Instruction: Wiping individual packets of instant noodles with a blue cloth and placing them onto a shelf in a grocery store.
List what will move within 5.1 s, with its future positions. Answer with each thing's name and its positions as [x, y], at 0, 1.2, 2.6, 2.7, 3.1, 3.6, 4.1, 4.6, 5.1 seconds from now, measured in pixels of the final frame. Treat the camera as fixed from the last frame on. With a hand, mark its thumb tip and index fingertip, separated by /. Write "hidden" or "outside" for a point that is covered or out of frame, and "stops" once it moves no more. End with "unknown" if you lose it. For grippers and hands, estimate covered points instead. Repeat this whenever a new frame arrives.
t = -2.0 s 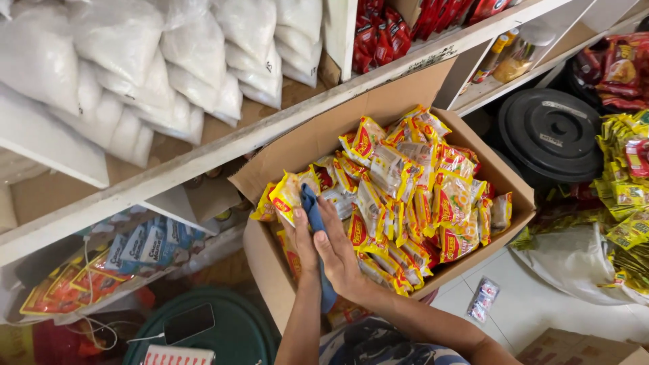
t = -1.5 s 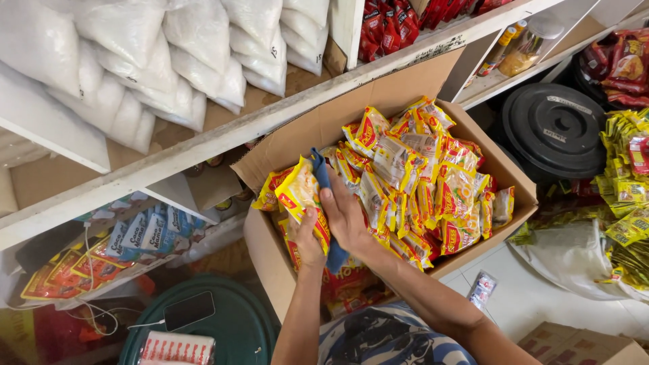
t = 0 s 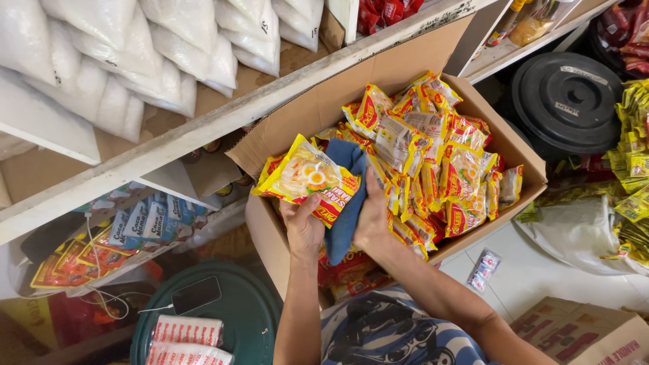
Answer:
blue cloth: [347, 198] [339, 197] [342, 183] [346, 175] [347, 175] [340, 176] [330, 185] [330, 211] [328, 244]
yellow instant noodle packet: [309, 180] [294, 175] [297, 180] [300, 179] [304, 180] [302, 179] [307, 191] [275, 194] [285, 164]
left hand: [319, 199]/[296, 175] [307, 187]/[277, 176] [329, 198]/[292, 180] [333, 198]/[294, 178] [335, 203]/[297, 180] [332, 202]/[300, 181] [332, 217]/[298, 189] [297, 216]/[268, 193] [289, 212]/[264, 158]
right hand: [372, 159]/[342, 168] [331, 170]/[331, 175] [336, 172]/[340, 154] [339, 165]/[344, 150] [346, 153]/[351, 145] [342, 180]/[339, 154] [330, 178]/[322, 172] [323, 211]/[318, 171] [331, 194]/[303, 158]

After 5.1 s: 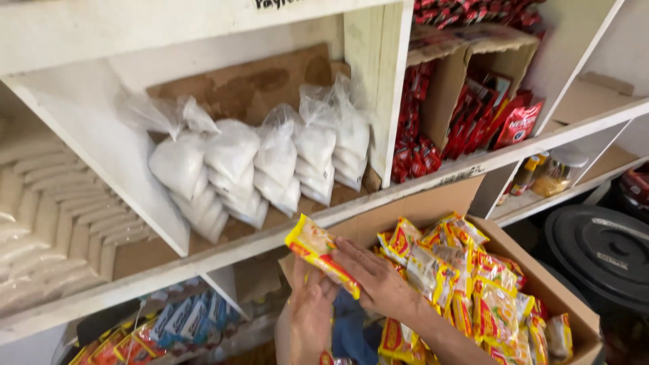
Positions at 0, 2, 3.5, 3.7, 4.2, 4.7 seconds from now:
blue cloth: [351, 330] hidden [343, 289] [351, 291] [354, 294] [327, 324]
yellow instant noodle packet: [321, 254] outside hidden hidden hidden hidden
yellow instant noodle packet: [336, 331] [336, 331] [336, 331] [336, 331] [339, 329] [324, 326]
left hand: [321, 292]/[307, 249] [316, 234]/[315, 229] [297, 337]/[308, 329] [335, 339]/[318, 314] [338, 322]/[328, 315] [309, 324]/[338, 314]
right hand: [357, 285]/[335, 250] outside [350, 309]/[341, 303] [359, 291]/[355, 283] [368, 281]/[361, 271] [332, 354]/[323, 346]

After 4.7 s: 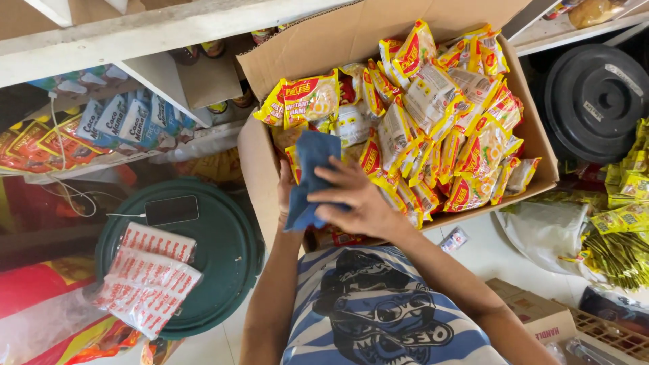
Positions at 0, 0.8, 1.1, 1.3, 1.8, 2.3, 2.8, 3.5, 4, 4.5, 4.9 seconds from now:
blue cloth: [312, 174] [307, 178] [310, 172] [305, 179] [314, 170] [329, 201] [331, 177] [303, 177] [308, 158] [295, 175] [306, 154]
yellow instant noodle packet: [299, 167] [302, 165] [303, 165] [325, 162] [305, 180] [316, 163] [311, 161] [314, 169] [307, 185] [316, 171] [312, 184]
left hand: [283, 163]/[317, 157] [273, 181]/[299, 170] [284, 181]/[308, 169] [294, 174]/[316, 162] [294, 174]/[311, 161] [300, 167]/[305, 155] [311, 157]/[294, 138] [281, 169]/[297, 155] [277, 167]/[307, 154] [292, 181]/[313, 160] [279, 165]/[309, 153]
right hand: [318, 211]/[309, 202] [301, 162]/[300, 143] [310, 157]/[316, 138] [297, 205]/[292, 178] [312, 147]/[317, 135] [333, 195]/[347, 168] [333, 192]/[338, 163] [307, 211]/[298, 188] [295, 159]/[295, 138] [284, 212]/[278, 182] [288, 145]/[292, 136]

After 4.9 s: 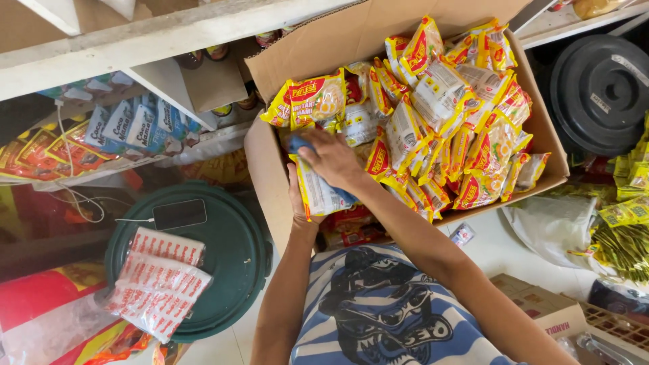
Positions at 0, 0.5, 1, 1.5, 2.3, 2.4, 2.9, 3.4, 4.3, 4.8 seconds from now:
blue cloth: [312, 157] [305, 182] [326, 194] [311, 192] [309, 176] [309, 170] [352, 162] [356, 175] [324, 151] [347, 177]
yellow instant noodle packet: [318, 187] [311, 168] [313, 174] [313, 172] [320, 172] [316, 180] [320, 172] [322, 162] [313, 165] [315, 162]
left hand: [284, 168]/[314, 156] [286, 195]/[311, 163] [284, 162]/[311, 148] [280, 163]/[314, 150] [293, 190]/[301, 170] [293, 184]/[303, 168] [302, 164]/[317, 155] [307, 170]/[317, 160] [307, 170]/[317, 157] [295, 163]/[313, 151]
right hand: [295, 149]/[298, 139] [298, 214]/[293, 187] [340, 211]/[326, 209] [319, 210]/[308, 208] [311, 207]/[304, 183] [310, 197]/[299, 171] [362, 143]/[352, 149] [353, 156]/[348, 142] [319, 171]/[318, 150] [359, 201]/[345, 192]

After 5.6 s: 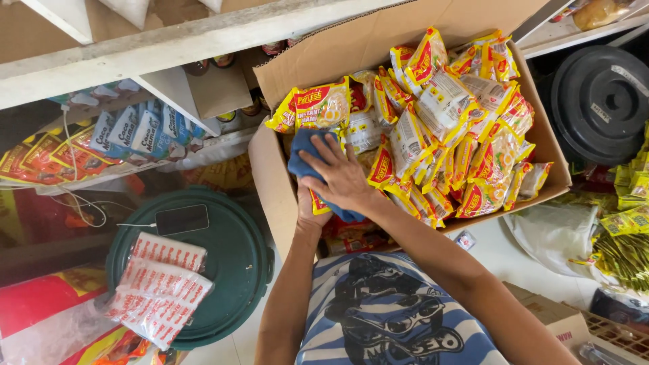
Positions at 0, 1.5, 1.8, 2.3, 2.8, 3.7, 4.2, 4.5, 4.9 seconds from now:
blue cloth: [314, 164] [316, 192] [337, 181] [316, 193] [319, 182] [335, 186] [327, 189] [334, 190] [350, 185]
left hand: [286, 175]/[315, 163] [297, 175]/[321, 164] [299, 173]/[324, 162] [295, 176]/[321, 164] [286, 181]/[316, 169] [301, 172]/[328, 160] [304, 175]/[323, 160] [298, 175]/[320, 161] [294, 165]/[318, 154]
right hand: [302, 180]/[301, 152] [319, 219]/[308, 201] [323, 171]/[323, 148] [320, 224]/[310, 203] [305, 185]/[301, 169] [317, 170]/[321, 149] [308, 184]/[310, 163] [323, 170]/[328, 150] [354, 164]/[358, 138]

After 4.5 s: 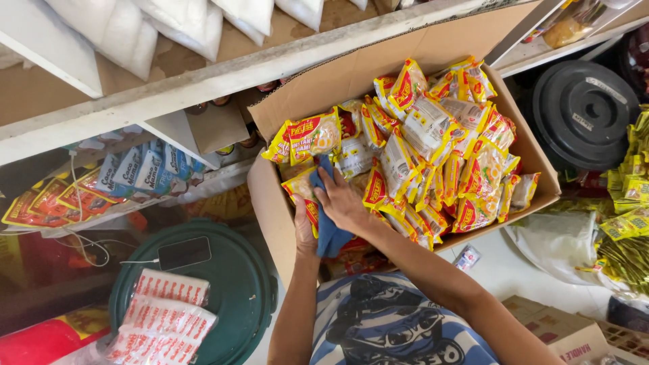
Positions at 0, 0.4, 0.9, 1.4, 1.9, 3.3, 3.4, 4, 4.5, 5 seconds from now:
blue cloth: [329, 208] [341, 201] [327, 204] [325, 188] [312, 186] [328, 193] [322, 188] [315, 188] [320, 177] [294, 183]
yellow instant noodle packet: [307, 198] [313, 191] [305, 194] [303, 192] [299, 184] [307, 191] [305, 191] [305, 197] [306, 191] hidden
left hand: [293, 196]/[313, 180] [288, 186]/[310, 174] [280, 188]/[302, 176] [277, 194]/[306, 179] [285, 190]/[310, 180] [278, 188]/[306, 175] [281, 189]/[303, 176] [285, 190]/[310, 175] [289, 186]/[311, 177] [280, 192]/[308, 180]
right hand: [316, 189]/[320, 170] [343, 181]/[345, 157] [316, 200]/[315, 174] [318, 173]/[319, 150] [303, 216]/[303, 192] [317, 185]/[324, 164] [314, 200]/[319, 175] [293, 172]/[293, 159] [321, 205]/[317, 182] [286, 199]/[280, 183]

